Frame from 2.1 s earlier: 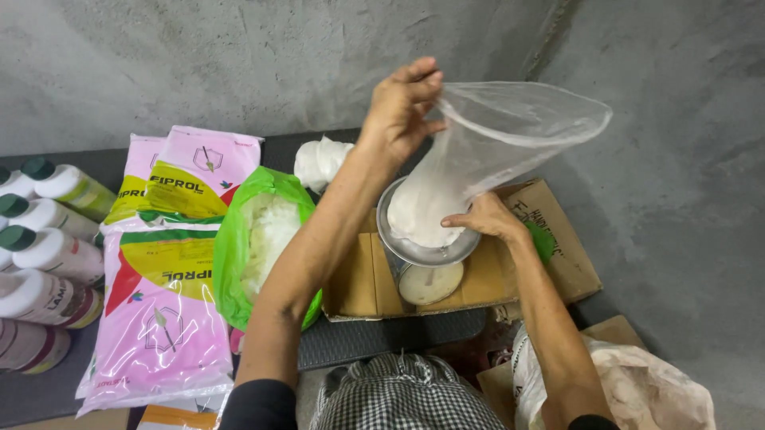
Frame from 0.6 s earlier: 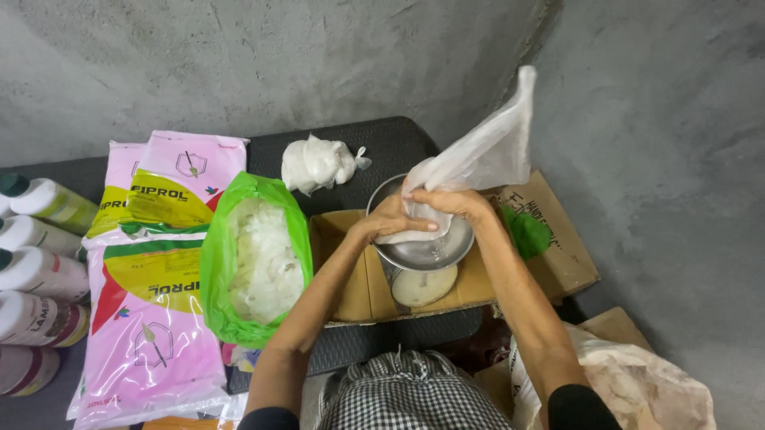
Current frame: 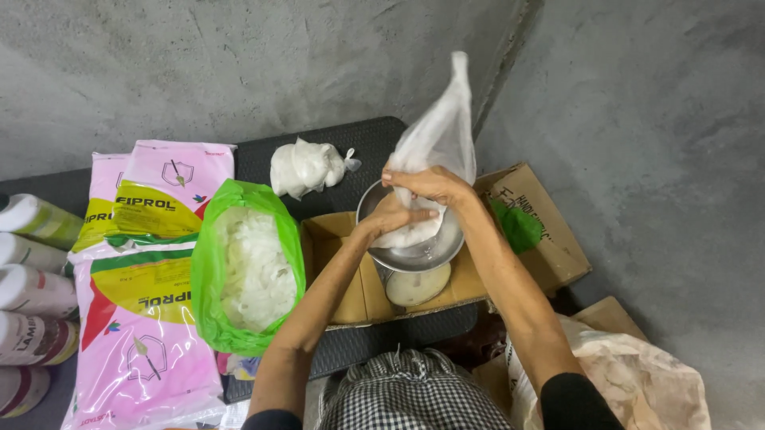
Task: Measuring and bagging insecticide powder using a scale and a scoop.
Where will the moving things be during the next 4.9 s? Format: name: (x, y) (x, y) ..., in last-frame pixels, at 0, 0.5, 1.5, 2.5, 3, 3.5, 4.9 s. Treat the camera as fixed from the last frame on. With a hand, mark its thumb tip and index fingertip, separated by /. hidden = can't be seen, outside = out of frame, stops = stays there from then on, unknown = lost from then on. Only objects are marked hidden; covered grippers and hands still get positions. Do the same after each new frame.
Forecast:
clear plastic bag of white powder: (416, 215) (408, 221) (438, 166) (405, 219) (409, 230) (413, 232) (415, 239)
left hand: (434, 216)/(423, 206) (410, 217)/(405, 199) (427, 146)/(425, 147) (391, 191)/(396, 198) (399, 207)/(401, 202) (407, 208)/(406, 202) (409, 217)/(412, 213)
right hand: (385, 174)/(385, 183) (486, 135)/(484, 141) (392, 285)/(391, 274) (471, 176)/(495, 147) (402, 218)/(404, 207) (415, 207)/(418, 205) (416, 213)/(416, 210)

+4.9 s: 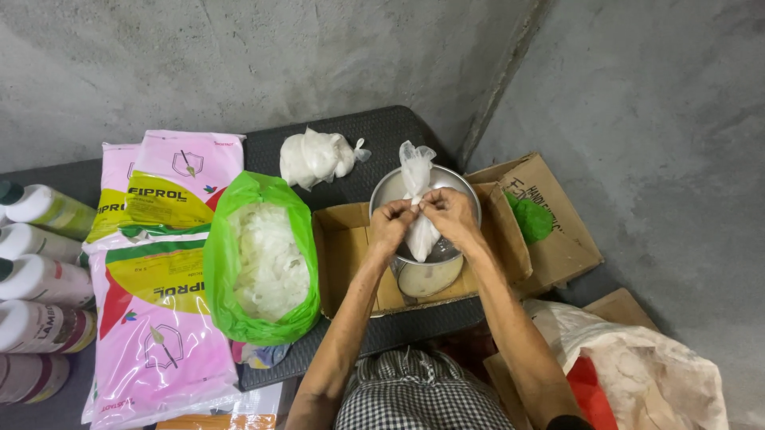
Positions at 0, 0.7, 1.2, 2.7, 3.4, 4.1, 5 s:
clear plastic bag of white powder: (421, 232) (421, 233) (423, 207) (279, 166) (266, 152) (248, 156) (248, 156)
left hand: (415, 210)/(418, 205) (411, 208)/(412, 205) (412, 215)/(412, 195) (280, 167)/(278, 164) (273, 172)/(266, 162) (207, 137)/(213, 130) (231, 290)/(216, 267)
right hand: (422, 206)/(422, 202) (420, 206)/(422, 204) (432, 194)/(421, 161) (283, 167)/(316, 141) (273, 173)/(286, 147) (249, 178)/(241, 172) (274, 282)/(261, 278)

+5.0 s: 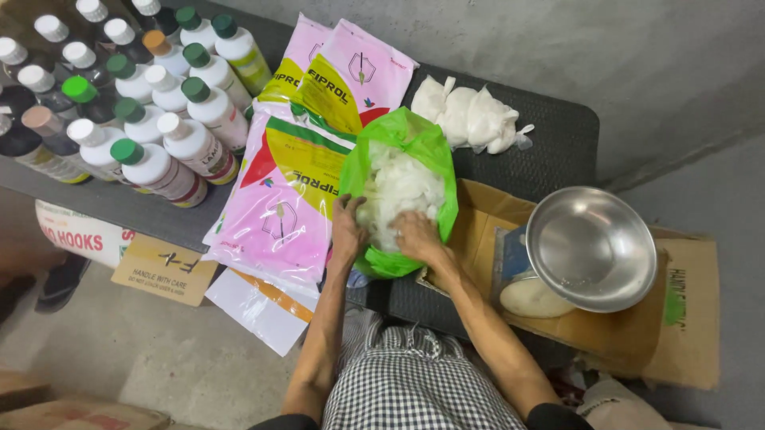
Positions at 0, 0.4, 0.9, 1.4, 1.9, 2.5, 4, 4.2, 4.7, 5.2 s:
thin clear plastic bag: hidden hidden hidden hidden (390, 203) (405, 205) (486, 408) outside outside outside
left hand: (362, 225)/(361, 198) (374, 178)/(373, 144) (380, 198)/(379, 194) (363, 182)/(360, 186) (373, 208)/(383, 190) (391, 216)/(392, 188) (495, 373)/(505, 379) (487, 421)/(491, 414) (494, 404)/(506, 404) outside
right hand: (400, 239)/(390, 228) (390, 256)/(376, 248) (409, 202)/(425, 172) (384, 230)/(387, 214) (400, 198)/(402, 195) (419, 207)/(418, 198) outside outside outside outside

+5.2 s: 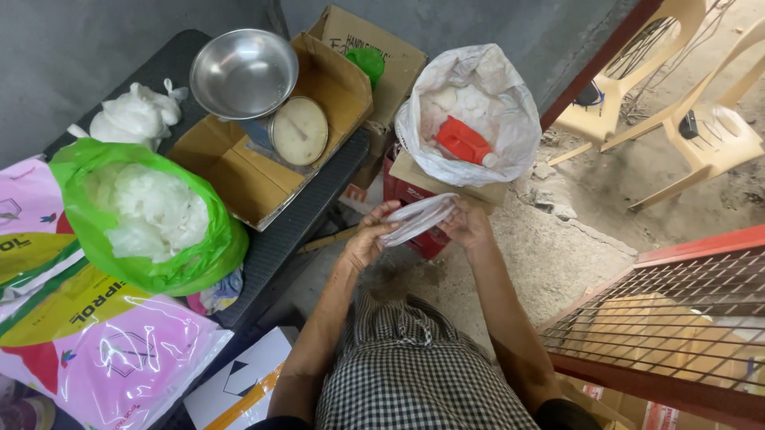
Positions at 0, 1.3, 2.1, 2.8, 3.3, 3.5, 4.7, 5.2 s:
thin clear plastic bag: (418, 219) (368, 112) (401, 69) (398, 65) (392, 64) (390, 64) (387, 72) (385, 68)
red plastic scoop: (464, 141) (449, 154) (473, 187) (480, 172) (466, 159) (460, 165) (429, 151) (418, 148)
left hand: (397, 225)/(399, 204) (366, 100)/(361, 86) (416, 88)/(419, 78) (413, 84)/(417, 75) (408, 85)/(410, 72) (410, 86)/(407, 72) (405, 90)/(404, 83) (401, 85)/(401, 79)
right hand: (455, 197)/(451, 197) (461, 157)/(464, 144) (478, 148)/(479, 153) (481, 146)/(484, 146) (468, 143)/(469, 128) (463, 146)/(462, 141) (435, 134)/(440, 127) (420, 126)/(428, 119)

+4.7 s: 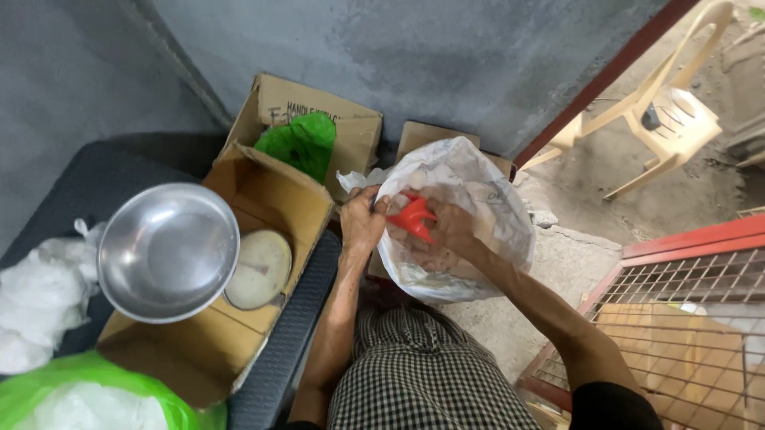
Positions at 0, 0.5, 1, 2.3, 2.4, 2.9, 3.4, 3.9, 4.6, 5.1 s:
thin clear plastic bag: (360, 180) (358, 175) (360, 177) (348, 191) (337, 195) (196, 201) (209, 221) (213, 230) (210, 238) (217, 229)
red plastic scoop: (414, 216) (399, 216) (443, 225) (418, 239) (410, 237) (259, 236) (210, 233) (178, 227) (120, 253) (160, 240)
left hand: (385, 198)/(382, 187) (378, 191)/(377, 181) (391, 194)/(392, 173) (345, 213)/(339, 209) (331, 220)/(326, 217) (149, 246)/(157, 232) (144, 226)/(167, 228) (142, 229)/(169, 237) (124, 230)/(153, 237) (145, 227)/(172, 230)
right hand: (424, 221)/(427, 210) (407, 220)/(414, 209) (455, 238)/(470, 237) (442, 246)/(450, 242) (434, 244)/(441, 240) (287, 239)/(296, 228) (233, 233)/(233, 214) (180, 201)/(164, 203) (132, 237)/(122, 240) (166, 221)/(151, 222)

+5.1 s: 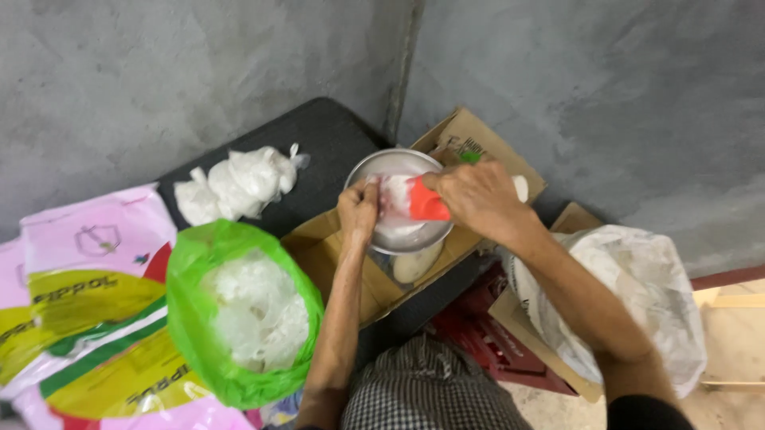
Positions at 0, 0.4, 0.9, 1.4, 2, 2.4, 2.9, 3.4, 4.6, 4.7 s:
thin clear plastic bag: (396, 207) (409, 190) (386, 182) stops
red plastic scoop: (426, 198) (486, 179) (671, 293) (594, 336) (565, 301) (558, 288) (553, 282) (571, 278) (565, 290) (562, 288)
left hand: (375, 178)/(386, 190) (392, 176)/(376, 152) (511, 238)/(506, 218) (526, 321)/(522, 285) (538, 304)/(535, 276) (548, 277)/(534, 253) (548, 277)/(553, 258) (536, 280)/(541, 260) (556, 290)/(558, 270) (557, 290)/(560, 270)
right hand: (442, 188)/(428, 182) (519, 194)/(530, 181) (712, 316)/(725, 312) (605, 345)/(610, 328) (578, 312)/(586, 304) (576, 290)/(586, 278) (542, 304)/(564, 291) (580, 287)/(593, 278) (578, 295)/(588, 286) (575, 291)/(585, 284)

